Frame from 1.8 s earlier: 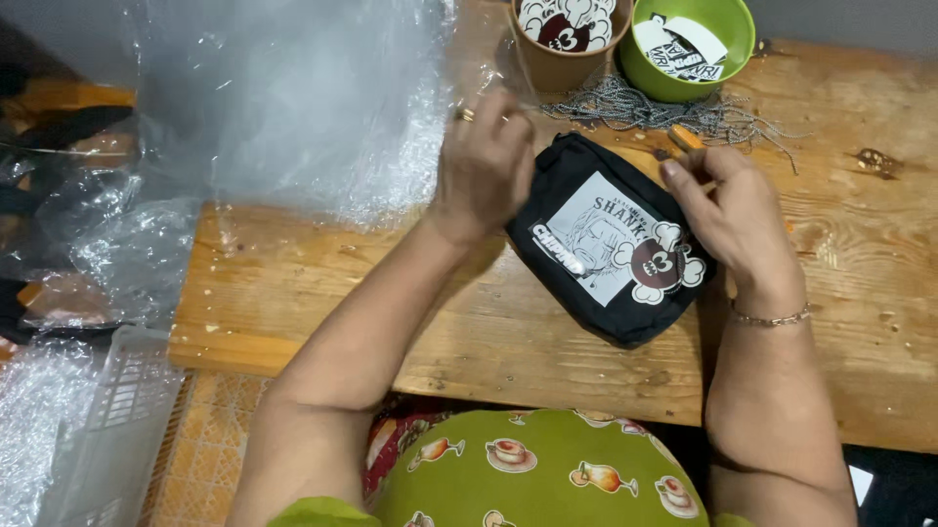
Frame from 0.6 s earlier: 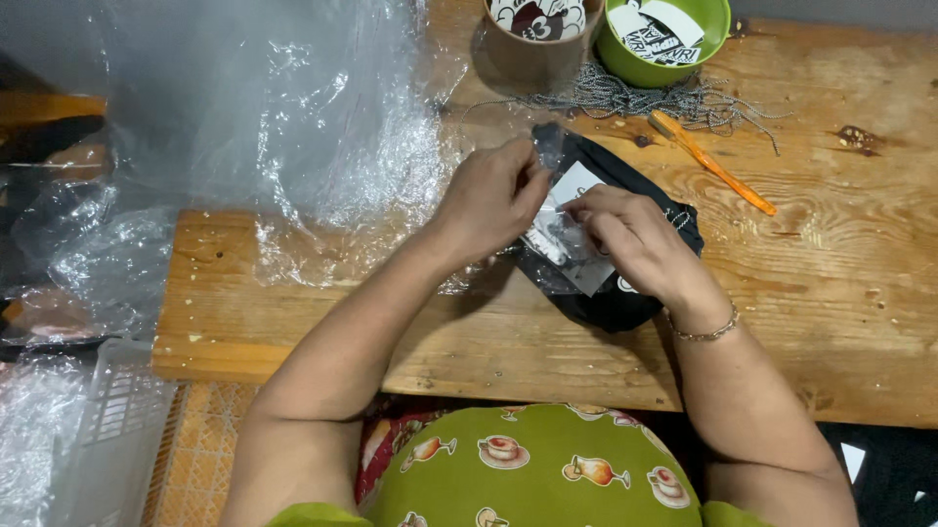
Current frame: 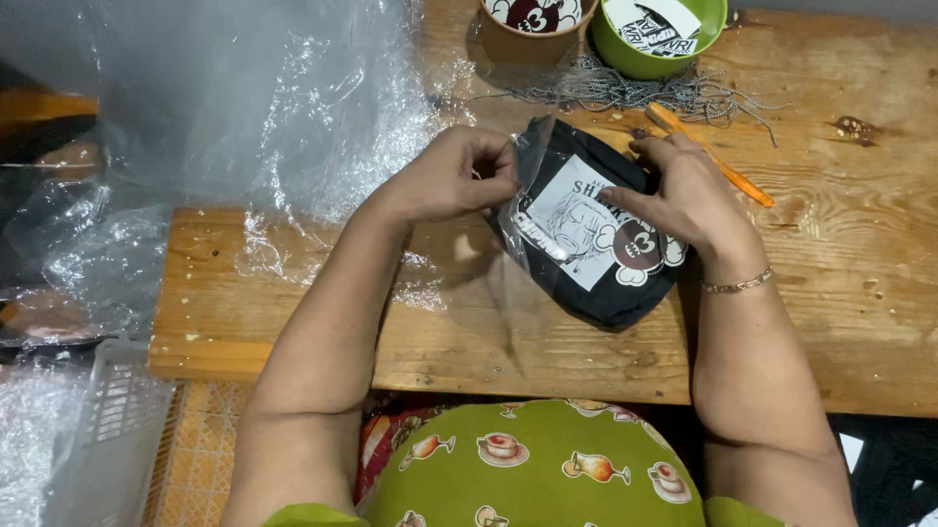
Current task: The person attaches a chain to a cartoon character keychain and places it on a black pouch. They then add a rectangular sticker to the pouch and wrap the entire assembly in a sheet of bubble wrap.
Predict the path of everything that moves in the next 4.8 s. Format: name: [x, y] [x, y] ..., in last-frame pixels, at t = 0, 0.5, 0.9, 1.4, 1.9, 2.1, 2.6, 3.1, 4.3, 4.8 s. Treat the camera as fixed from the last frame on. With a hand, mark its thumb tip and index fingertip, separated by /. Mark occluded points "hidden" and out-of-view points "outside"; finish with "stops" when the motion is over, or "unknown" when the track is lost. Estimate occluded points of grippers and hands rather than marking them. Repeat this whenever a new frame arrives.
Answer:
black printed pouch with skull keychain and sticker: [592, 225] [590, 235] [589, 238] [584, 243] [581, 245] [600, 238] [687, 194] [651, 230] [577, 202] [556, 197]
clear plastic bag: [393, 212] [392, 204] [390, 204] [393, 202] [391, 205] [392, 204] [401, 191] [400, 193] [411, 197] [412, 196]
left hand: [520, 192]/[507, 193] [522, 192]/[504, 199] [521, 195]/[500, 201] [521, 202]/[504, 205] [519, 196]/[507, 202] [522, 194]/[505, 198] [517, 174]/[502, 180] [536, 180]/[526, 185] [562, 188]/[535, 138] [575, 195]/[535, 147]
right hand: [609, 196]/[633, 150] [589, 217]/[611, 182] [590, 243]/[601, 193] [580, 236]/[588, 205] [581, 228]/[581, 192] [609, 220]/[616, 184] [723, 176]/[737, 141] [679, 203]/[682, 168] [617, 193]/[620, 152] [595, 191]/[606, 159]

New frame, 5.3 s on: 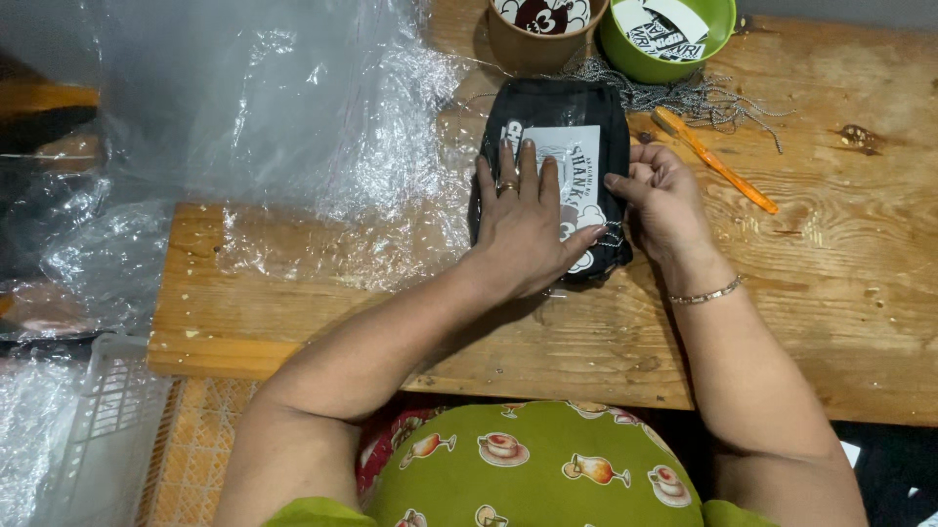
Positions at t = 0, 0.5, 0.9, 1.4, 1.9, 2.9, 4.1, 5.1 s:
black printed pouch with skull keychain and sticker: [557, 179] [560, 177] [554, 175] [557, 173] [527, 176] [485, 179] [484, 181] [543, 182]
clear plastic bag: [418, 176] [417, 177] [419, 173] [417, 172] [406, 168] [394, 174] [397, 177] [427, 174]
left hand: [603, 231]/[549, 165] [584, 254]/[553, 200] [558, 254]/[538, 248] [564, 228]/[548, 234] [589, 201]/[543, 150] [542, 218]/[552, 144] [561, 233]/[570, 155] [523, 195]/[518, 160]
right hand: [602, 178]/[620, 150] [619, 186]/[637, 143] [619, 187]/[637, 141] [625, 182]/[645, 139] [595, 186]/[613, 147] [541, 206]/[543, 204] [564, 183]/[556, 177] [598, 172]/[597, 164]

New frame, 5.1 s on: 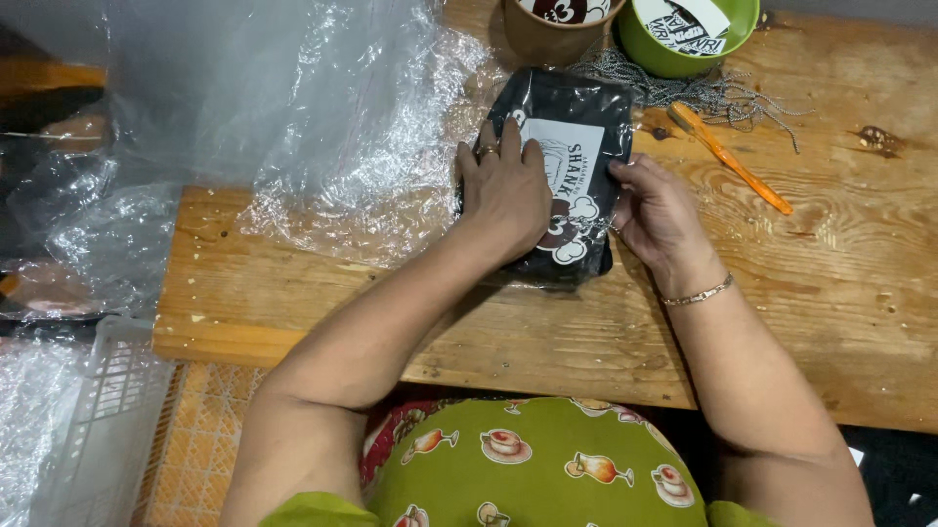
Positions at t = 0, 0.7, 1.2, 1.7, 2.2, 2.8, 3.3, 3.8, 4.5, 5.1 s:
black printed pouch with skull keychain and sticker: [554, 176] [536, 179] [503, 177] [483, 179] [472, 164] [475, 163] [493, 162] [554, 172] [518, 168] [564, 174]
clear plastic bag: [437, 164] [434, 166] [430, 164] [418, 164] [426, 150] [433, 152] [473, 158] [527, 174] [500, 170] [566, 174]
left hand: [534, 188]/[529, 152] [582, 180]/[548, 131] [627, 230]/[607, 153] [567, 230]/[584, 153] [535, 218]/[566, 149] [583, 170]/[579, 131] [581, 176]/[566, 138] [609, 201]/[575, 140] [613, 207]/[576, 148] [629, 213]/[594, 142]
right hand: [610, 167]/[610, 158] [607, 173]/[600, 165] [604, 188]/[599, 178] [570, 213]/[575, 210] [576, 211]/[570, 193] [599, 180]/[598, 190] [638, 186]/[641, 182] [705, 161]/[712, 135] [641, 147]/[600, 155] [703, 153]/[688, 160]

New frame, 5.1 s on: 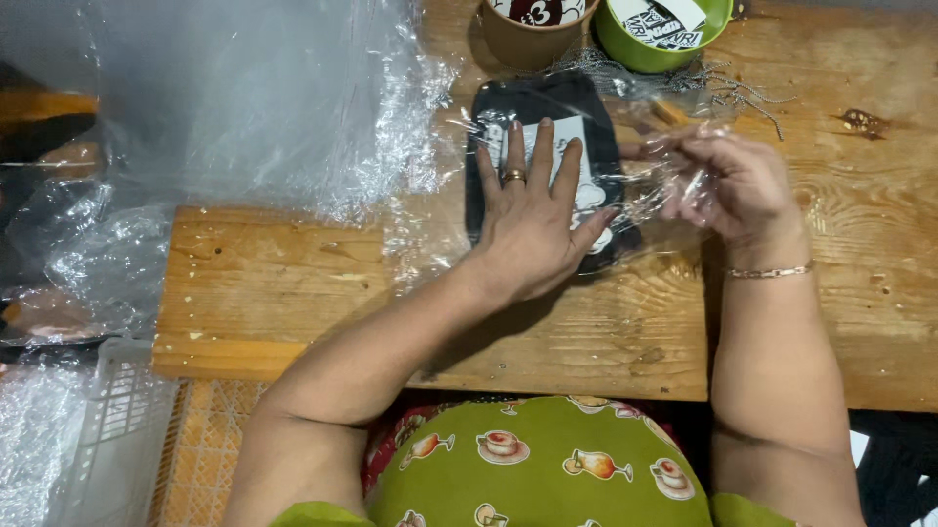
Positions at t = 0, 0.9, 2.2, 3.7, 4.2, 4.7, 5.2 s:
black printed pouch with skull keychain and sticker: [548, 173] [514, 189] [467, 199] [478, 205] [481, 208] stops
clear plastic bag: [551, 173] [543, 185] [522, 192] [533, 201] [578, 196] [590, 199] [566, 189]
left hand: [613, 208]/[577, 140] [609, 195]/[563, 120] [617, 204]/[581, 109] [594, 187]/[565, 120] [585, 186]/[559, 126] [587, 187]/[563, 123] [527, 135]/[488, 80]
right hand: [686, 145]/[671, 153] [670, 141]/[609, 159] [661, 112]/[564, 114] [635, 140]/[556, 148] [692, 118]/[690, 120] [723, 178]/[695, 184] [560, 215]/[568, 203]

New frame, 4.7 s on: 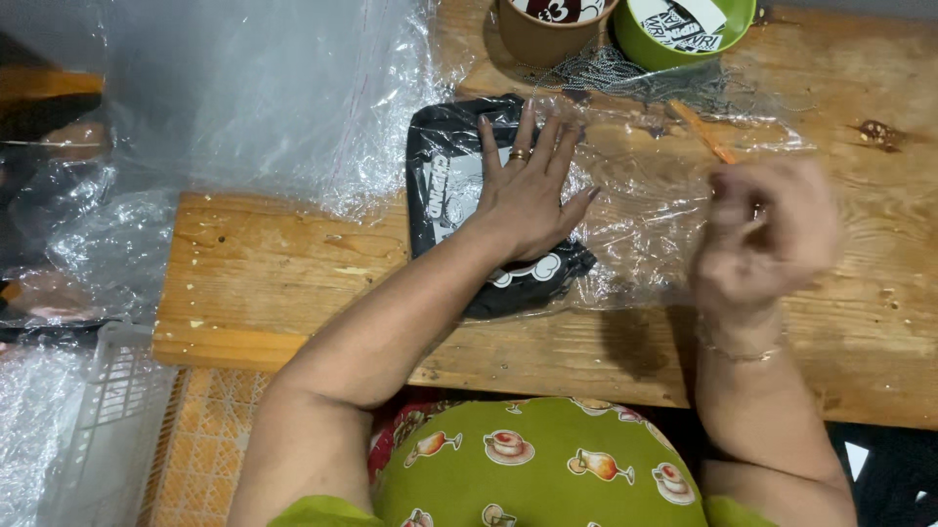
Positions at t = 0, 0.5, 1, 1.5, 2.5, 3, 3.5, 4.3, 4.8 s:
black printed pouch with skull keychain and sticker: [491, 205] [496, 203] [539, 271] [537, 285] [550, 243] [569, 244] [567, 245] [557, 242] [559, 245]
clear plastic bag: [601, 202] [577, 190] [592, 226] [586, 228] [574, 159] [586, 158] [585, 157] [580, 163] [581, 165]
left hand: [599, 190]/[578, 123] [541, 134]/[503, 76] [534, 165]/[486, 152] [545, 169]/[532, 169] [495, 93]/[513, 107] [477, 74]/[465, 97] [475, 84]/[472, 88] [525, 125]/[510, 126] [509, 121]/[503, 119]
right hand: [743, 187]/[713, 192] [570, 216]/[578, 204] [593, 206]/[593, 190] [634, 158]/[626, 152] [682, 148]/[701, 178] [714, 119]/[707, 136] [720, 117]/[714, 134] [660, 149]/[671, 136] [666, 150]/[675, 144]

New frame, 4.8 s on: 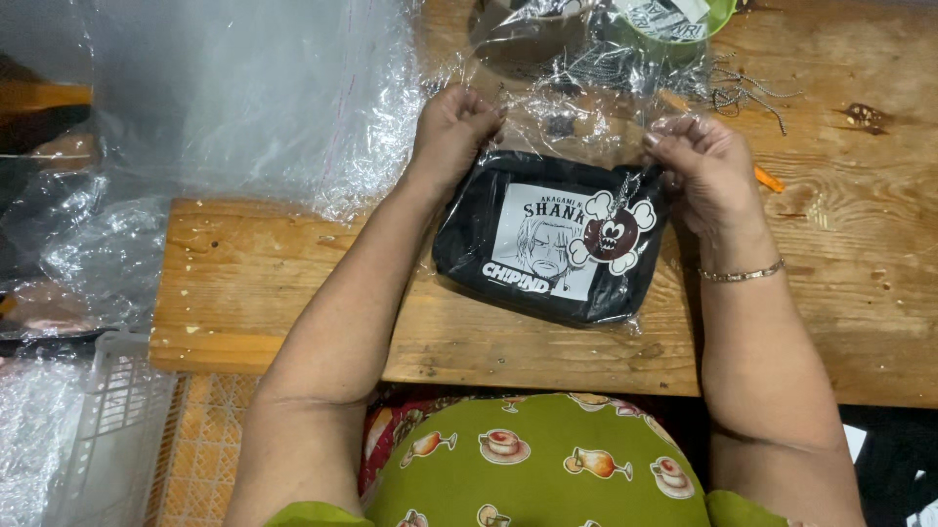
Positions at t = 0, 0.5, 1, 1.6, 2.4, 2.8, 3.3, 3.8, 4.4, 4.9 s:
black printed pouch with skull keychain and sticker: [550, 239] [554, 239] [547, 241] [543, 220] [573, 221] [565, 229] [556, 226] [550, 241] [567, 201] [580, 163]
clear plastic bag: [569, 158] [569, 159] [567, 156] [564, 147] [587, 147] [582, 153] [582, 151] [584, 160] [569, 178] [580, 157]
left hand: [495, 117]/[489, 116] [483, 85]/[489, 110] [484, 86]/[462, 105] [476, 95]/[470, 83] [493, 106]/[481, 112] [523, 142]/[501, 120] [507, 137]/[488, 109] [506, 148]/[497, 115] [486, 96]/[482, 73] [482, 86]/[475, 63]
right hand: [652, 140]/[660, 133] [669, 114]/[660, 105] [689, 103]/[677, 117] [648, 138]/[658, 138] [700, 111]/[708, 118] [690, 115]/[702, 124] [778, 87]/[773, 82] [730, 92]/[871, 34] [671, 183]/[664, 177] [716, 149]/[682, 134]

